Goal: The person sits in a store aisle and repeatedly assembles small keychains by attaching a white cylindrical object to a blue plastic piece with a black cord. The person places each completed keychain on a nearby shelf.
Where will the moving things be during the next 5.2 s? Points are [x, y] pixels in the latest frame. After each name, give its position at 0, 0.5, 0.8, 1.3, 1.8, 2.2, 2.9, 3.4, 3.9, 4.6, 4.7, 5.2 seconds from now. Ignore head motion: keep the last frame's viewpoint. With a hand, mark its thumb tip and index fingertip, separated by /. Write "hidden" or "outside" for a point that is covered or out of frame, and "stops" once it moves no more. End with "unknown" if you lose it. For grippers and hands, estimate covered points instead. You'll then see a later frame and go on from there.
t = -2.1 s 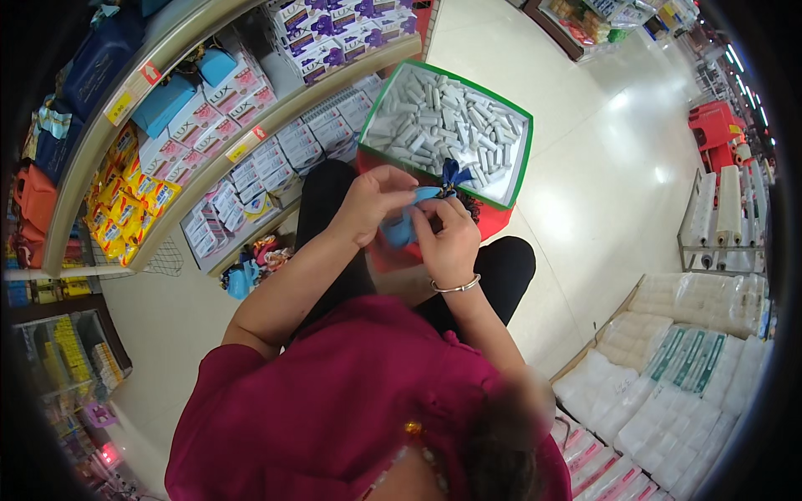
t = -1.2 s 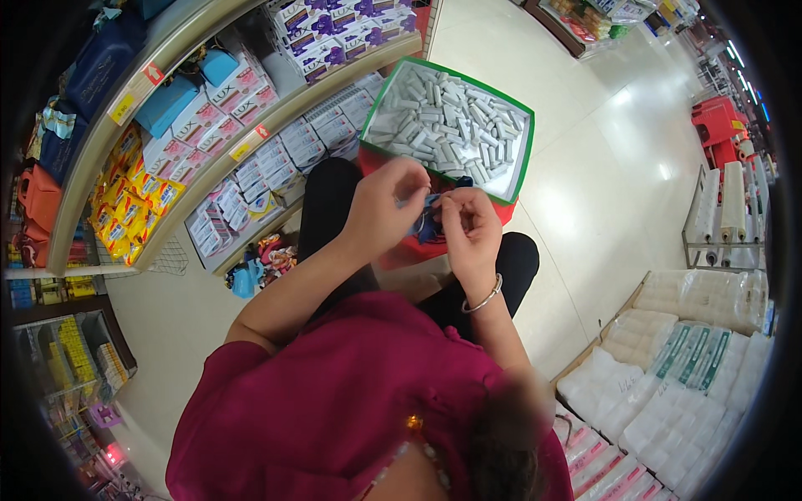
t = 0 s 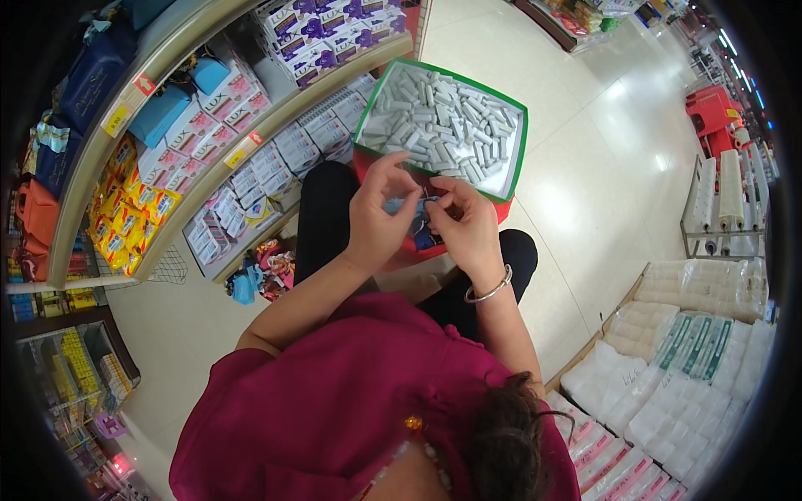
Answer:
white cylindrical security tag: hidden hidden hidden hidden hidden hidden hidden [396, 149] [411, 175] [407, 178] [407, 178] [418, 187]
left hand: [417, 195]/[404, 153] [417, 202]/[408, 167] [419, 201]/[405, 162] [421, 202]/[410, 142] [426, 206]/[421, 149] [428, 206]/[423, 150] [400, 156]/[397, 144] [396, 141]/[397, 149] [400, 153]/[411, 171] [399, 161]/[409, 175] [400, 163]/[408, 178] [414, 182]/[417, 180]
right hand: [432, 204]/[433, 186] [428, 210]/[430, 204] [428, 210]/[431, 209] [433, 207]/[435, 208] [440, 214]/[436, 188] [442, 210]/[431, 193] [439, 208]/[440, 197] [434, 203]/[434, 193] [430, 199]/[430, 187] [426, 196]/[425, 189] [426, 199]/[426, 189] [430, 200]/[441, 185]

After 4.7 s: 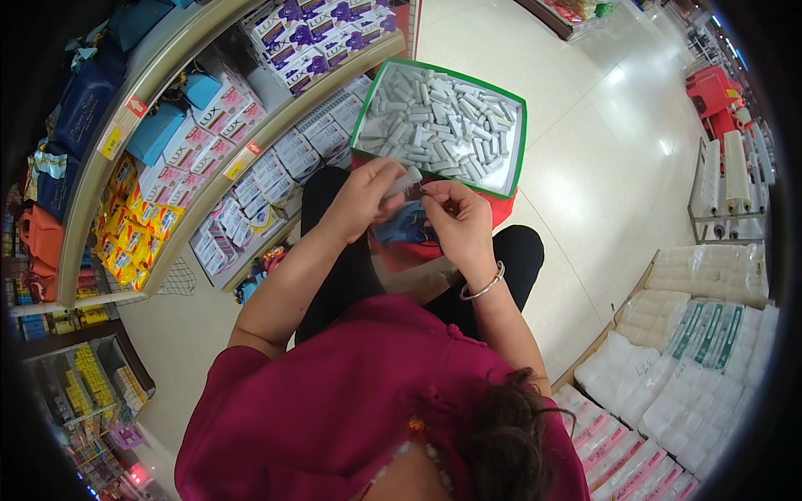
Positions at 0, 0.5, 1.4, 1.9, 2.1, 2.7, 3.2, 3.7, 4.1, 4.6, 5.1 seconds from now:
light blue gift pouch with navy ribbon: [405, 224] [405, 223] [265, 240] [287, 308] [274, 312] [273, 327] stops
light blue gift pouch with navy ribbon: hidden hidden hidden hidden hidden hidden [127, 13] [127, 13] [133, 12] [119, 8] [180, 79]
white cylindrical security tag: [405, 180] [416, 189] [249, 217] hidden hidden hidden hidden hidden hidden hidden hidden
left hand: [396, 166]/[406, 180] [412, 184]/[416, 182] [274, 223]/[268, 211] [280, 305]/[277, 310] [263, 311]/[264, 315] [257, 253]/[258, 253] [165, 32]/[158, 12] [152, 7]/[133, 1] [146, 4]/[135, 5] unknown
right hand: [426, 200]/[425, 191] [430, 201]/[440, 185] [437, 184]/[434, 167] [401, 212]/[394, 203] [403, 219]/[396, 210] [416, 222]/[411, 216] [437, 220]/[435, 214] [447, 218]/[445, 214] [441, 219]/[439, 217] [449, 226]/[446, 226] [450, 234]/[448, 229]

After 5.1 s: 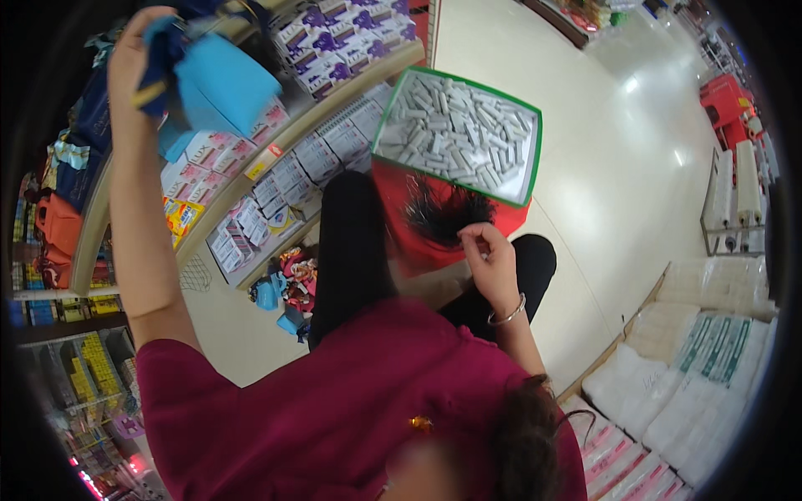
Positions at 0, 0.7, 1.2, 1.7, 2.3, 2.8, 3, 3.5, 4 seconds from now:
light blue gift pouch with navy ribbon: [221, 83] [428, 214] [392, 208] [397, 212] [435, 221] [431, 220] [429, 220] [428, 221] [437, 226]
thin black cord with metal ends: hidden hidden [455, 162] [476, 152] [528, 224] [463, 212] [454, 207] [444, 178] [453, 179]
left hand: [155, 32]/[169, 18] [404, 207]/[405, 197] [361, 198]/[360, 186] [362, 203]/[362, 191] [439, 198]/[437, 195] [434, 201]/[437, 192] [434, 200]/[437, 190] [427, 190]/[432, 179] [443, 216]/[450, 188]
right hand: [466, 240]/[464, 235] [473, 189]/[476, 185] [462, 171]/[468, 172] [492, 162]/[492, 155] [557, 219]/[559, 217] [483, 203]/[485, 200] [478, 200]/[477, 197] [467, 167]/[466, 166] [473, 170]/[470, 167]

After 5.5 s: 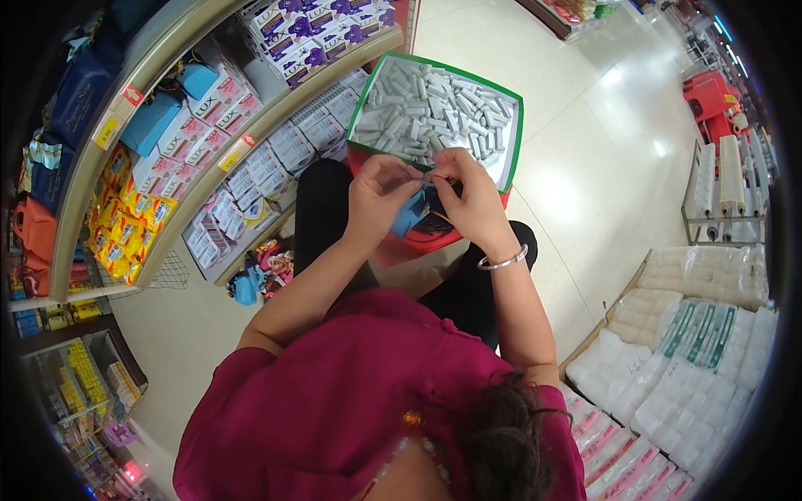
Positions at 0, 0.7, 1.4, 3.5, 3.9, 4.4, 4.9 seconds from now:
light blue gift pouch with navy ribbon: [412, 210] [406, 214] [413, 210] [409, 210] [407, 209] [407, 212] [397, 221]
left hand: [416, 185]/[406, 168] [415, 181]/[406, 167] [420, 190]/[417, 162] [403, 163]/[411, 156] [403, 162]/[411, 155] [407, 177]/[415, 163] [415, 191]/[417, 164]
right hand: [438, 184]/[439, 160] [426, 193]/[429, 180] [441, 172]/[436, 168] [427, 178]/[425, 168] [426, 176]/[423, 168] [429, 177]/[437, 172] [472, 168]/[465, 163]

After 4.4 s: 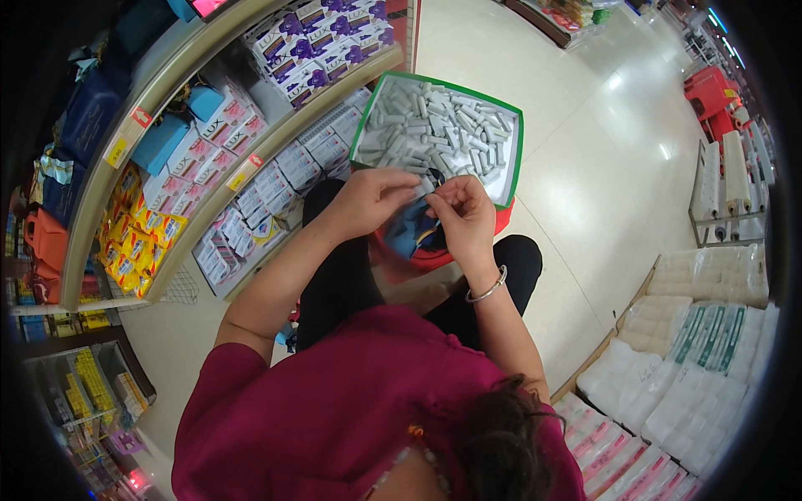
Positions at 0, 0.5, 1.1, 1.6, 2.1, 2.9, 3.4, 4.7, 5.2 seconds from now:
light blue gift pouch with navy ribbon: [409, 230] [382, 242] [267, 301] [273, 303] [268, 308] [255, 324] [255, 324] [255, 324] hidden
light blue gift pouch with navy ribbon: hidden hidden hidden hidden hidden [119, 26] hidden [138, 30] [369, 199]
white cylindrical security tag: [420, 187] [406, 180] [254, 281] hidden hidden hidden hidden hidden hidden
thin black cord with metal ends: hidden hidden hidden hidden hidden [533, 162] [472, 194] [466, 197] [438, 222]
left hand: [409, 195]/[416, 181] [416, 209]/[417, 183] [267, 287]/[267, 291] [258, 296]/[253, 294] [308, 265]/[309, 256] [237, 103]/[233, 82] [155, 5]/[142, 2] [107, 3]/[106, 2] [343, 157]/[351, 137]
right hand: [430, 195]/[438, 190] [470, 185]/[464, 180] [412, 200]/[405, 198] [449, 194]/[445, 191] [433, 210]/[433, 207] [518, 173]/[515, 172] [481, 186]/[476, 186] [475, 196]/[469, 194] [452, 248]/[444, 242]

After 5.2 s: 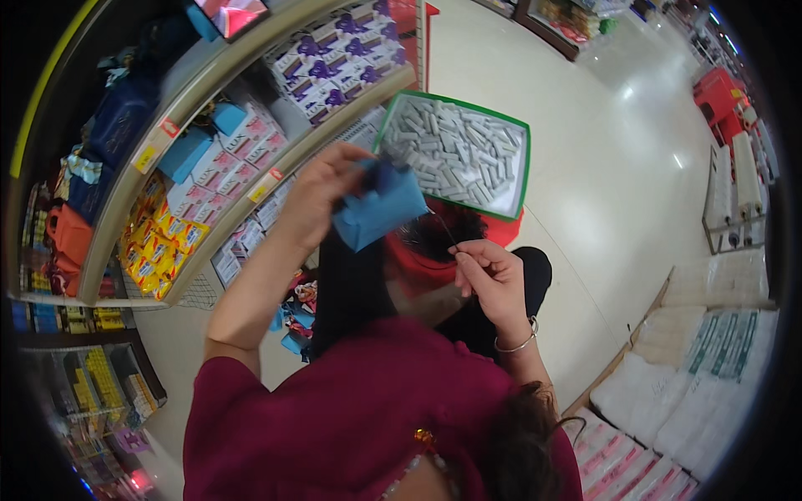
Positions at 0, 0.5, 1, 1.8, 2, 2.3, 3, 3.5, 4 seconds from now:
light blue gift pouch with navy ribbon: [380, 208] [435, 237] [433, 239] [436, 234] [434, 235] [434, 237] [426, 238] [425, 239] [431, 229]
thin black cord with metal ends: [446, 232] [451, 253] [436, 224] [443, 179] [438, 195] hidden hidden hidden hidden
left hand: [357, 170]/[365, 152] [427, 226]/[427, 214] [429, 234]/[427, 223] [434, 228]/[435, 217] [431, 224]/[433, 215] [429, 218]/[430, 209] [429, 213]/[431, 206] [428, 212]/[432, 210] [434, 200]/[437, 193]
right hand: [460, 257]/[452, 251] [458, 266]/[452, 269] [444, 235]/[439, 243] [453, 187]/[453, 185] [455, 197]/[448, 191] [459, 208]/[448, 209] [450, 217]/[443, 206] [448, 227]/[447, 222] [452, 201]/[449, 195]

